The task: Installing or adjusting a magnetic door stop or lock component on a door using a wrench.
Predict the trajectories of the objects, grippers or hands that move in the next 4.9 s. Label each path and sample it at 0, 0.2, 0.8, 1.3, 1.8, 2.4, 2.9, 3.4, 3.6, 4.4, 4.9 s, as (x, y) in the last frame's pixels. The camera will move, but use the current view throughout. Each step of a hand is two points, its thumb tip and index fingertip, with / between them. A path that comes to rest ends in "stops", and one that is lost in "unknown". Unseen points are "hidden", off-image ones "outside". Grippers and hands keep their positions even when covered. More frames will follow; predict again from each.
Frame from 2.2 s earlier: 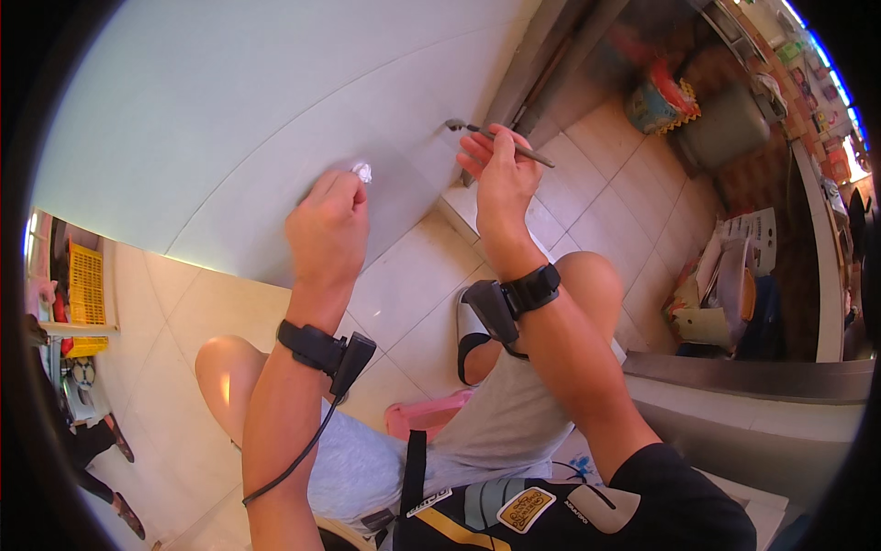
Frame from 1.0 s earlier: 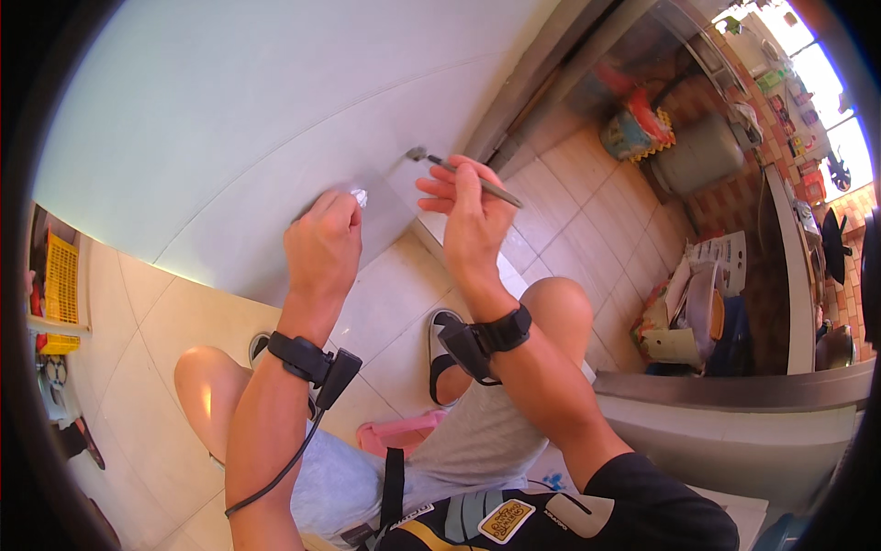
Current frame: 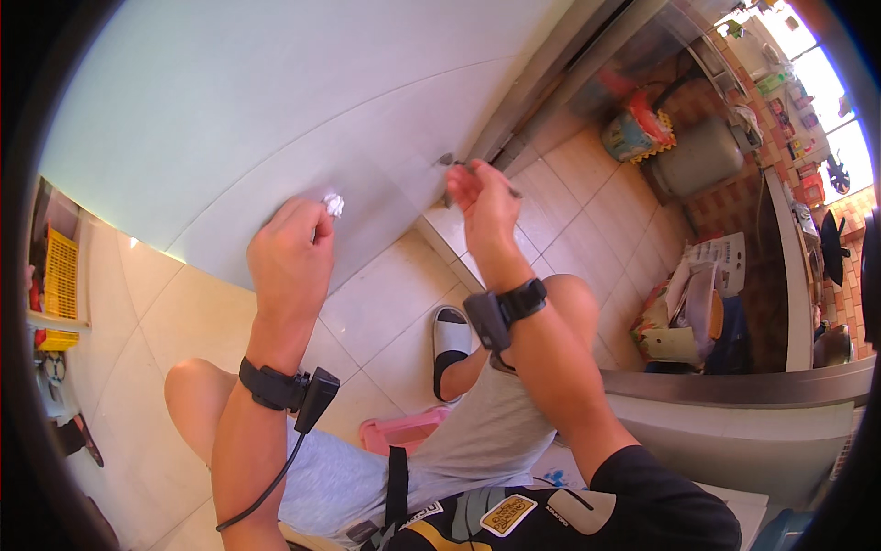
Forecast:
gray long-handled metal scraper tool: (479, 174) (409, 226) (319, 303) (353, 279) (382, 255) (446, 200) (486, 174) (345, 282) (328, 299) (373, 262) (447, 206)
crumpled white tissue wad: (333, 205) (317, 252) (301, 260) (288, 266) (311, 266) (312, 258) stops
left hand: (321, 220)/(318, 230) (309, 263)/(306, 270) (272, 327)/(276, 331) (282, 283)/(282, 290) (307, 278)/(307, 284) (311, 268)/(309, 277) (311, 271)/(310, 277) (340, 347)/(344, 344) (348, 350)/(351, 347) (308, 270)/(310, 273) (312, 272)/(314, 276)
right hand: (484, 165)/(472, 162) (408, 219)/(394, 212) (313, 309)/(303, 295) (342, 292)/(338, 278) (369, 257)/(363, 246) (445, 191)/(431, 188) (494, 167)/(481, 162) (340, 291)/(329, 280) (324, 311)/(312, 298) (366, 269)/(360, 253) (446, 201)/(440, 192)

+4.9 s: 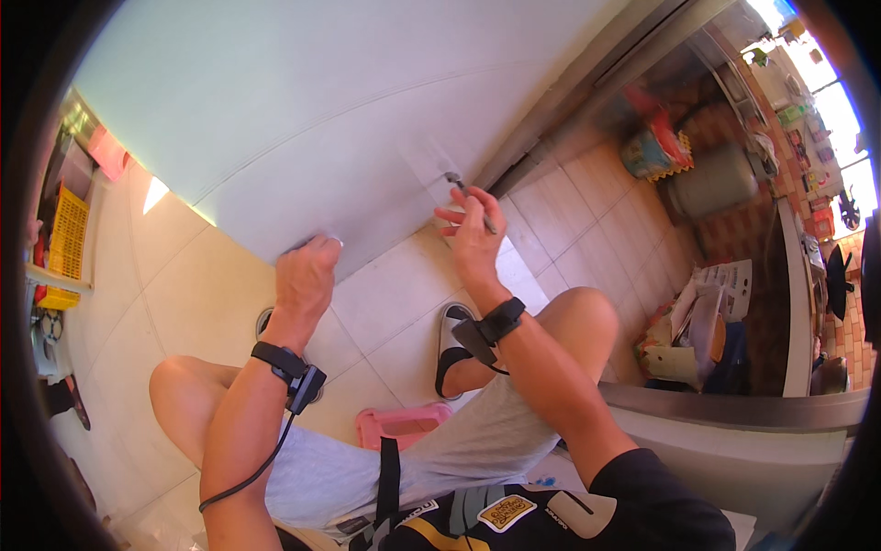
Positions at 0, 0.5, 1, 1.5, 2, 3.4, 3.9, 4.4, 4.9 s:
gray long-handled metal scraper tool: (472, 201) (448, 205) (410, 231) (380, 237) (404, 226) (378, 255) (372, 249) stops
crumpled white tissue wad: (337, 242) (353, 222) (248, 200) (258, 204) (262, 203) (326, 241) (322, 233) (259, 196) (283, 208)
left hand: (332, 252)/(333, 256) (342, 240)/(340, 247) (248, 219)/(236, 245) (258, 221)/(246, 244) (262, 225)/(252, 240) (316, 250)/(316, 255) (311, 245)/(312, 249) (260, 216)/(252, 239) (280, 223)/(271, 241)
right hand: (472, 196)/(466, 188) (460, 194)/(437, 189) (415, 262)/(407, 205) (400, 279)/(382, 220) (418, 247)/(397, 215) (380, 262)/(376, 244) (371, 265)/(365, 247) (378, 272)/(375, 246) (379, 271)/(373, 248)

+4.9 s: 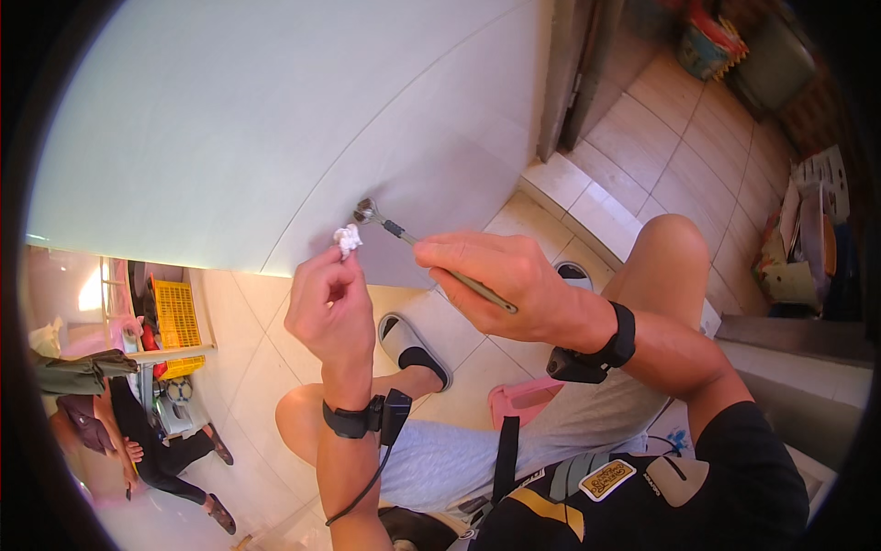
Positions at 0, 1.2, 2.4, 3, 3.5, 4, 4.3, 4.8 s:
gray long-handled metal scraper tool: (429, 253) (430, 264) (406, 283) (408, 288) (414, 289) (434, 258) (447, 236) (466, 212)
crumpled white tissue wad: (347, 240) (364, 247) (310, 266) (326, 265) (351, 256) (351, 246) (351, 246) (352, 238)
left hand: (350, 253)/(346, 271) (362, 261)/(356, 272) (315, 282)/(311, 301) (330, 278)/(325, 298) (350, 271)/(347, 283) (354, 262)/(348, 279) (352, 259)/(347, 277) (355, 252)/(350, 270)
right hand: (443, 270)/(425, 254) (434, 281)/(424, 265) (430, 312)/(394, 282) (424, 310)/(402, 289) (426, 310)/(410, 288) (440, 281)/(427, 262) (454, 248)/(441, 231) (469, 220)/(459, 209)

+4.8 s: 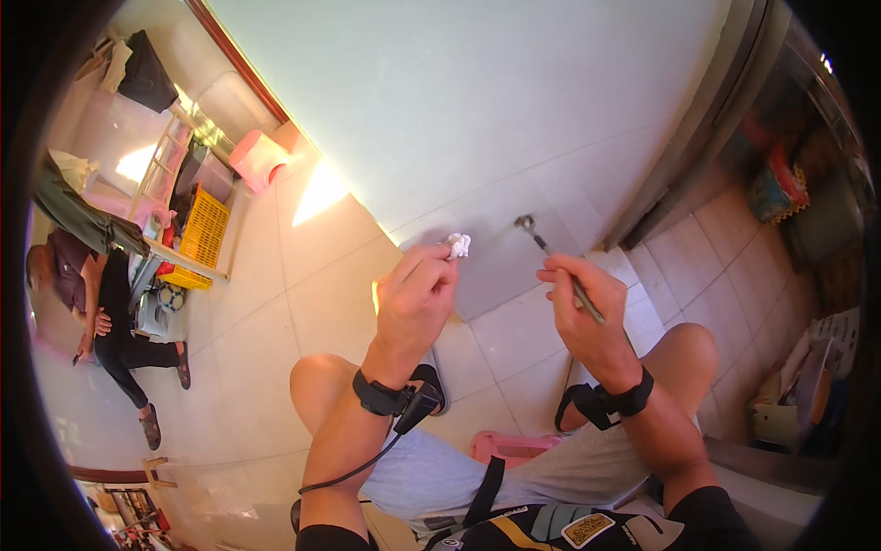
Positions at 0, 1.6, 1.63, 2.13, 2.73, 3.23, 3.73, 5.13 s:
gray long-handled metal scraper tool: (557, 266) (507, 303) (500, 306) (499, 305) (551, 269) (476, 318) (476, 320) (536, 285)
crumpled white tissue wad: (457, 245) (468, 258) (466, 262) (465, 271) (456, 295) hidden hidden (477, 297)
left hand: (453, 258)/(444, 270) (458, 276)/(456, 281) (457, 278)/(456, 282) (456, 283)/(455, 288) (448, 305)/(451, 307) (474, 384)/(486, 372) (464, 388)/(464, 383) (466, 299)/(469, 303)
right hand: (557, 272)/(553, 261) (506, 312)/(498, 299) (502, 316)/(493, 302) (501, 319)/(494, 304) (546, 278)/(540, 265) (478, 331)/(466, 317) (478, 331)/(465, 315) (529, 294)/(528, 275)

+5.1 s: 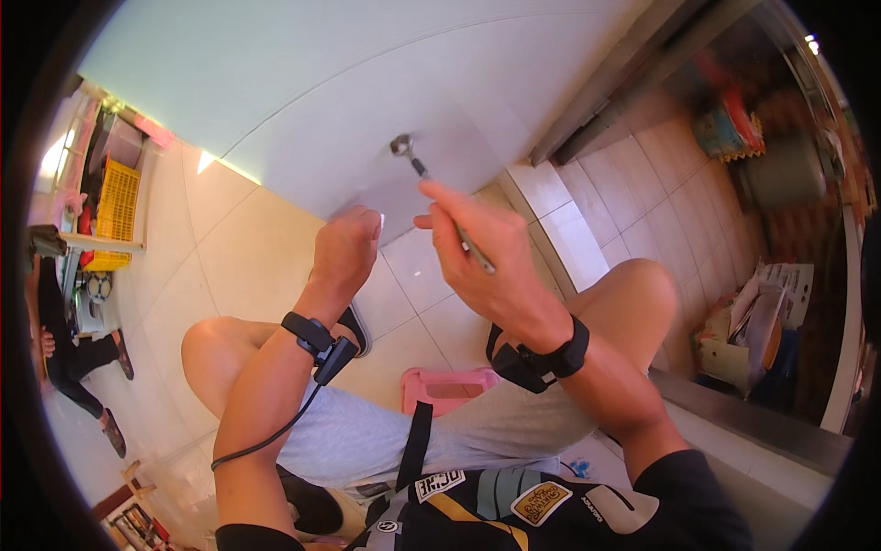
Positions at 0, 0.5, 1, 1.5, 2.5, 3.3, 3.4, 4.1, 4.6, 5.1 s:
gray long-handled metal scraper tool: (440, 201) (482, 166) (442, 203) (419, 216) (453, 187) (509, 153) (515, 149) (482, 156) (476, 159) (452, 178)
crumpled white tissue wad: (380, 220) (379, 201) (376, 193) (368, 189) (369, 191) (310, 154) (320, 158) (317, 153) (326, 153) (352, 176)
left hand: (367, 224)/(370, 228) (373, 214)/(371, 219) (369, 206)/(365, 212) (358, 202)/(355, 208) (362, 202)/(353, 208) (309, 172)/(298, 199) (316, 175)/(307, 198) (317, 169)/(305, 195) (326, 171)/(312, 194) (345, 192)/(332, 207)
right hand: (433, 213)/(430, 189) (477, 168)/(471, 159) (436, 209)/(432, 196) (412, 228)/(409, 215) (444, 188)/(442, 177) (522, 168)/(505, 134) (530, 157)/(504, 127) (504, 174)/(471, 127) (498, 172)/(462, 140) (454, 203)/(439, 152)

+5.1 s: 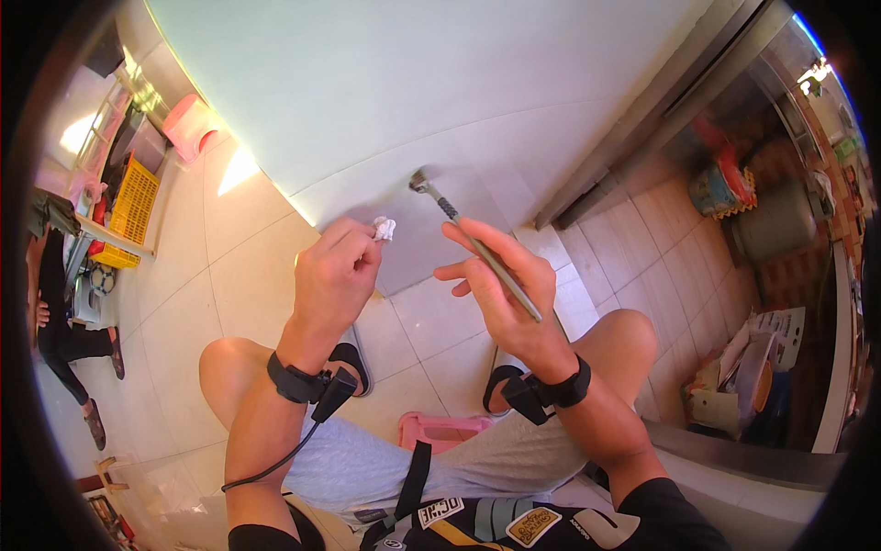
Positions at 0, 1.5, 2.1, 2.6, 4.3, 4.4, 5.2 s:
gray long-handled metal scraper tool: (472, 241) (470, 232) (455, 227) (410, 252) (527, 210) (515, 216) (502, 221)
crumpled white tissue wad: (383, 229) (380, 235) (359, 216) hidden (385, 229) stops
left hand: (374, 242)/(363, 254) (369, 249)/(363, 262) (351, 231)/(341, 247) (397, 310)/(394, 314) (375, 242)/(362, 260) stops
right hand: (473, 263)/(464, 219) (461, 236)/(453, 212) (449, 232)/(439, 207) (401, 260)/(391, 236) (509, 209)/(504, 195) (505, 213)/(500, 200) (489, 218)/(487, 203)

